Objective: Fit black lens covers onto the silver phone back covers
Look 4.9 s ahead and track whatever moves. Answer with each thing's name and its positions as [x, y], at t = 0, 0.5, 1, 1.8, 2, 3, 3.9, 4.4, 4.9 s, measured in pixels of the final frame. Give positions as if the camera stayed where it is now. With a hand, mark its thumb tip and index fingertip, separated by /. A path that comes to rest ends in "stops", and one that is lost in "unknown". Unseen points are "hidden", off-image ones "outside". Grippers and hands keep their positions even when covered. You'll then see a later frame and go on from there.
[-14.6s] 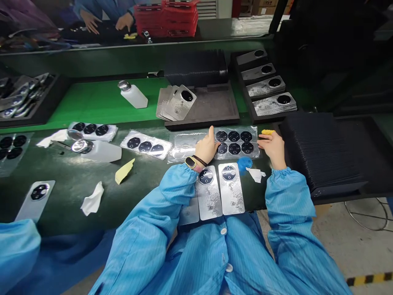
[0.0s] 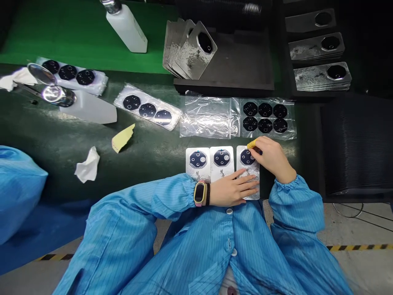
right hand: [249, 147]/[248, 152] [247, 147]/[246, 151] [250, 147]/[247, 154] [248, 147]/[245, 153] [252, 148]/[244, 154] [271, 154]/[271, 157] [225, 149]/[222, 153] [226, 151]/[221, 153] [224, 150]/[218, 155]

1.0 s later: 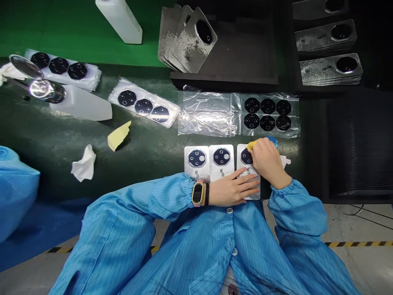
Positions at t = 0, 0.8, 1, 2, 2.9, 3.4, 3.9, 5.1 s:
right hand: [251, 146]/[248, 152] [249, 146]/[245, 152] [253, 147]/[245, 152] [273, 153]/[273, 157] [225, 148]/[221, 152] [226, 150]/[221, 152] [224, 149]/[217, 154] [223, 150]/[218, 158]

